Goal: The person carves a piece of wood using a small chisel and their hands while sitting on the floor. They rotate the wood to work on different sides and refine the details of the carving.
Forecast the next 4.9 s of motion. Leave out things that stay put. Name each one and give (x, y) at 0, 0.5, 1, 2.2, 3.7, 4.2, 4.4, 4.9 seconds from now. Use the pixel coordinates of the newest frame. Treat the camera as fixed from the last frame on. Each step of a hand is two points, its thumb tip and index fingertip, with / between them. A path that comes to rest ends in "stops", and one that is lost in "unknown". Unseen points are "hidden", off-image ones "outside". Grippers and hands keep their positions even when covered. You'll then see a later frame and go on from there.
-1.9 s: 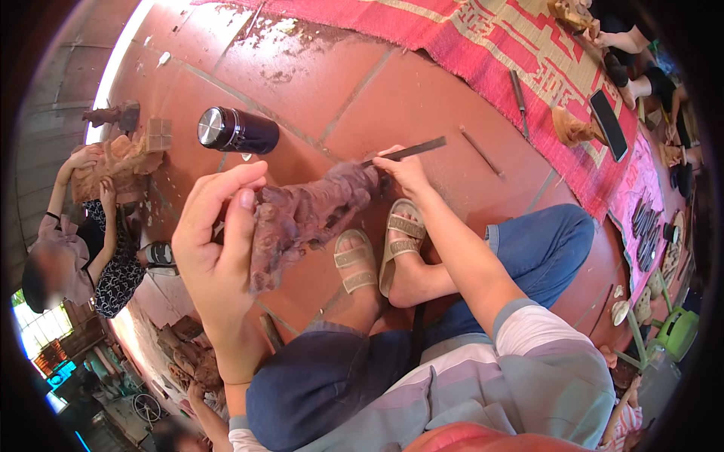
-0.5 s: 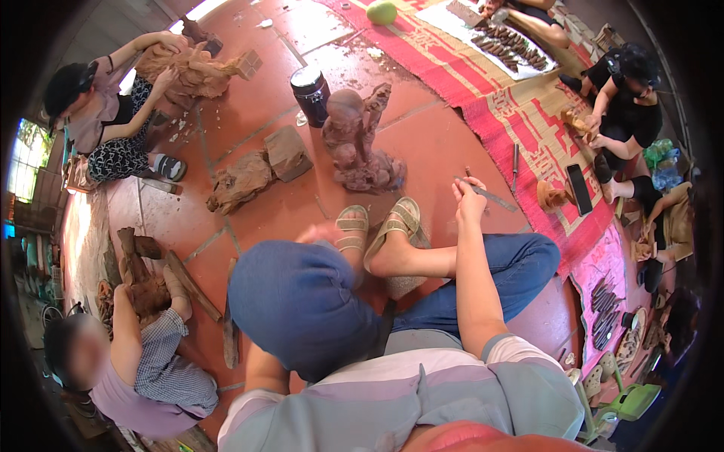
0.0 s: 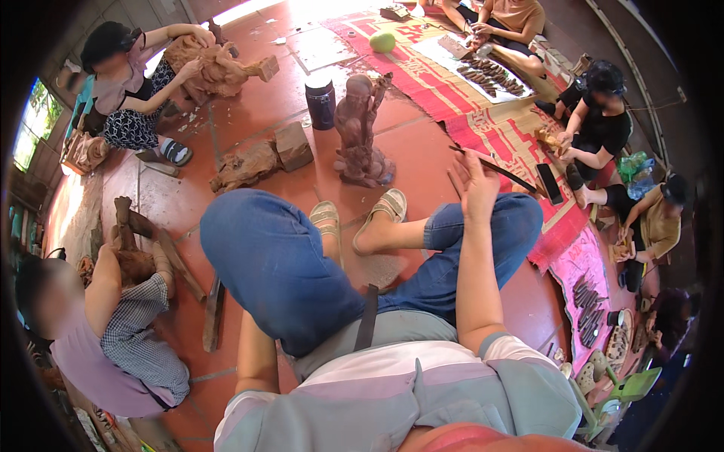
reddish-brown carved wooden statue: (361, 136) (361, 136) (361, 136) (370, 143) (371, 147) (377, 152) (370, 144) (361, 155)
flat dark metal chisel: (498, 171) (509, 201) (517, 232) (480, 208) (442, 202) (442, 202) (443, 184) (434, 168)
left hand: (300, 248)/(319, 252) (260, 250)/(277, 245) (247, 203)/(224, 178) (381, 113)/(369, 92) (385, 122)/(366, 96) (381, 123)/(376, 110) (369, 81)/(367, 84) (366, 87)/(373, 95)
right hand: (471, 153)/(469, 152) (487, 193)/(486, 194) (492, 203)/(494, 206) (466, 192)/(458, 188) (417, 192)/(418, 191) (417, 189)/(414, 187) (418, 171)/(418, 168) (401, 158)/(403, 158)

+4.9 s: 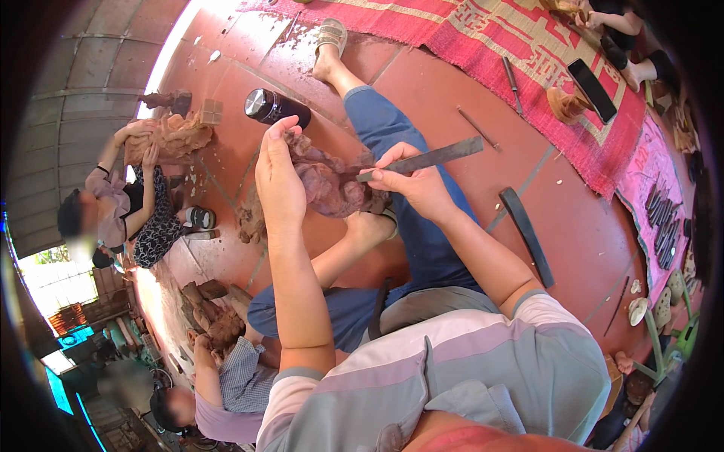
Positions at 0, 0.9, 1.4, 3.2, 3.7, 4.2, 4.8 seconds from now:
reddish-brown carved wooden statue: (333, 185) (339, 177) (337, 176) (333, 177) (340, 211) (348, 201) (343, 204)
flat dark metal chisel: (424, 159) (422, 156) (420, 155) (425, 153) (423, 140) (430, 123) (422, 131)
left hand: (272, 132)/(295, 120) (287, 125)/(307, 116) (284, 130)/(304, 121) (284, 121)/(306, 115) (289, 114)/(308, 111) (311, 101)/(323, 105) (299, 113)/(316, 108)
right hand: (375, 171)/(379, 167) (367, 178)/(378, 173) (367, 179)/(379, 173) (374, 168)/(384, 163) (378, 159)/(389, 154) (395, 141)/(404, 138) (383, 154)/(390, 147)

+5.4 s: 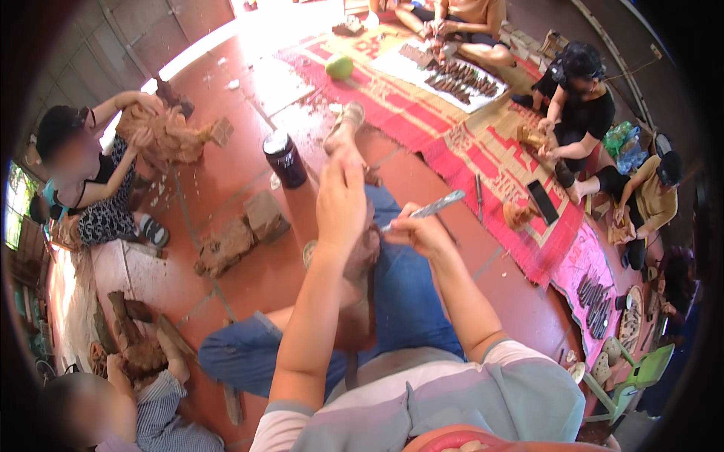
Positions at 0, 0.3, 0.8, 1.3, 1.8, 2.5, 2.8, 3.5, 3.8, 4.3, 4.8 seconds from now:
reddish-brown carved wooden statue: (365, 244) (352, 228) (352, 228) (364, 203) (351, 231) (351, 231) (351, 231) (351, 236) (380, 227) (382, 250) (391, 251)
flat dark metal chisel: (428, 209) (446, 251) (439, 269) (428, 276) (425, 272) (500, 215) (496, 200) (495, 206) stops
thin reddish-brown filing stick: (446, 229) (446, 229) (446, 229) (446, 229) (446, 229) (446, 229) (446, 229) (441, 214) (422, 243) (446, 271) (432, 286)
left hand: (344, 162)/(343, 153) (318, 283)/(306, 264) (341, 264)/(330, 242) (375, 210)/(376, 200) (336, 305)/(331, 283) (308, 296)/(300, 298) (301, 305)/(293, 306) (289, 239)/(291, 229) (354, 205)/(348, 196) (375, 210)/(371, 211) (345, 187)/(360, 195)
right hand: (392, 221)/(399, 218) (418, 253)/(424, 251) (416, 270)/(419, 267) (404, 279)/(407, 276) (402, 277)/(398, 277) (494, 232)/(494, 229) (484, 212)/(485, 211) (437, 222)/(440, 218) (417, 233)/(417, 227) (437, 257)/(436, 236) (421, 287)/(415, 263)

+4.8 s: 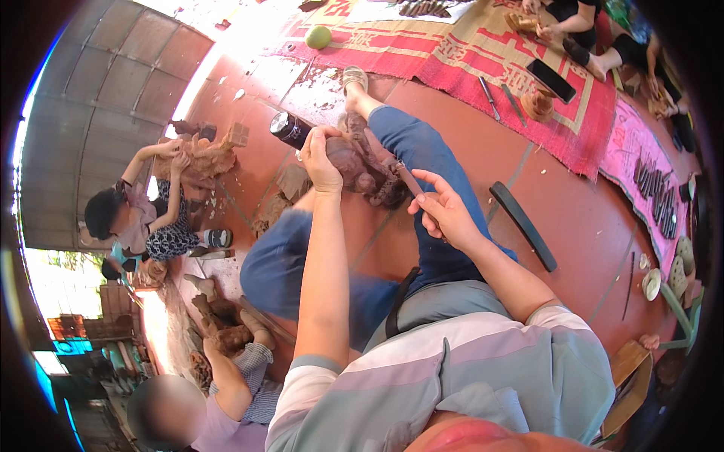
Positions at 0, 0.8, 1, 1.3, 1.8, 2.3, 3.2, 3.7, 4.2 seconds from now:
reddish-brown carved wooden statue: (364, 167) (341, 149) (349, 150) (357, 152) (353, 155) (355, 154) (347, 149) stops
thin reddish-brown filing stick: (414, 188) (347, 137) (367, 149) (361, 139) (428, 161) (372, 142) (410, 155) (375, 141) (353, 140)
left hand: (317, 131)/(337, 133) (328, 136)/(332, 130) (339, 139)/(345, 134) (340, 141)/(346, 136) (320, 144)/(336, 139) (322, 147)/(327, 142) (324, 146)/(333, 140) (329, 146)/(333, 142) (335, 144)/(331, 136)
right hand: (422, 195)/(415, 176) (376, 155)/(367, 141) (401, 167)/(393, 155) (395, 158)/(393, 147) (438, 178)/(439, 165) (391, 157)/(385, 147) (426, 167)/(428, 162) (393, 152)/(400, 150) (378, 148)/(382, 142)

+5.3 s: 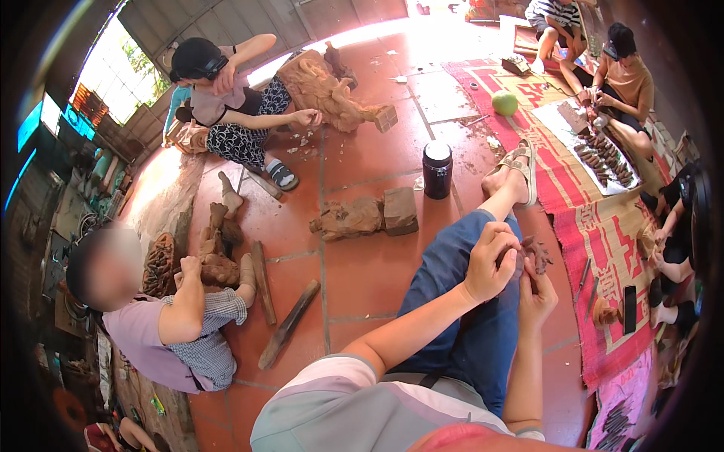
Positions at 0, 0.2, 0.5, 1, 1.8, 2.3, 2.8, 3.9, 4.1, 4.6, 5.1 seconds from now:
reddish-brown carved wooden statue: (525, 257) (527, 255) (527, 253) (528, 258) (527, 260) (501, 267) (497, 264) (524, 255) (519, 253) (497, 266) (521, 258)
thin reddish-brown filing stick: hidden hidden hidden hidden hidden (515, 264) (530, 310) hidden hidden (515, 244) (520, 269)
left hand: (510, 249)/(513, 245) (512, 251)/(514, 246) (515, 252)/(518, 249) (518, 255)/(521, 252) (516, 256)/(521, 253) (507, 244)/(515, 247) (499, 229)/(510, 237) (520, 259)/(516, 245) (511, 255)/(508, 239) (333, 200)/(331, 190) (516, 251)/(529, 241)
right hand: (524, 275)/(528, 267) (526, 284)/(530, 275) (528, 282)/(530, 272) (528, 282)/(531, 270) (525, 277)/(526, 263) (514, 292)/(520, 278) (531, 325)/(537, 313) (530, 287)/(532, 273) (524, 273)/(525, 258) (519, 271)/(521, 257) (518, 281)/(521, 273)

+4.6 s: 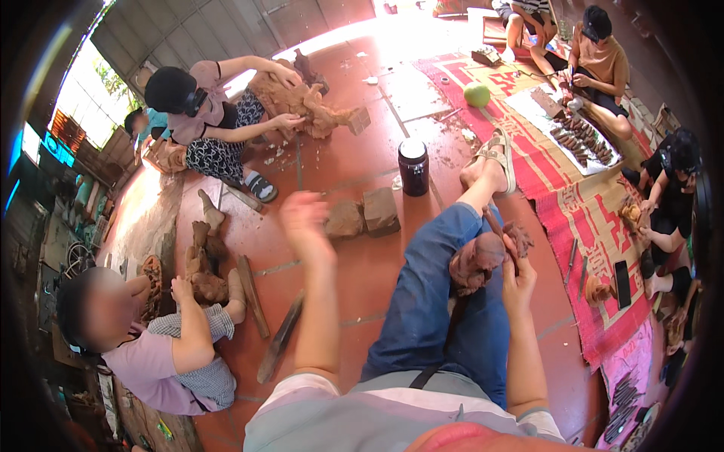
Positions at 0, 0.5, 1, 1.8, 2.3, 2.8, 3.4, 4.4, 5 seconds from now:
reddish-brown carved wooden statue: (484, 257) (508, 246) (507, 247) (491, 255) (487, 255) (487, 258) (475, 259) (472, 254) (491, 259)
thin reddish-brown filing stick: (500, 233) (507, 257) (508, 257) (501, 252) (499, 252) (502, 254) (494, 244) (482, 227) (504, 238)
left hand: (315, 207)/(313, 197) (501, 239)/(513, 228) (501, 242)/(512, 234) (500, 244)/(508, 235) (496, 244)/(500, 230) (498, 250)/(509, 240) (494, 241)/(498, 219) (485, 261)/(482, 236) (507, 263)/(501, 238)
right hand: (507, 259)/(508, 245) (507, 269)/(509, 260) (506, 269)/(509, 257) (499, 266)/(503, 251) (500, 271)/(502, 261) (500, 272)/(503, 259) (500, 276)/(500, 258) (494, 265)/(494, 246) (512, 274)/(513, 253)

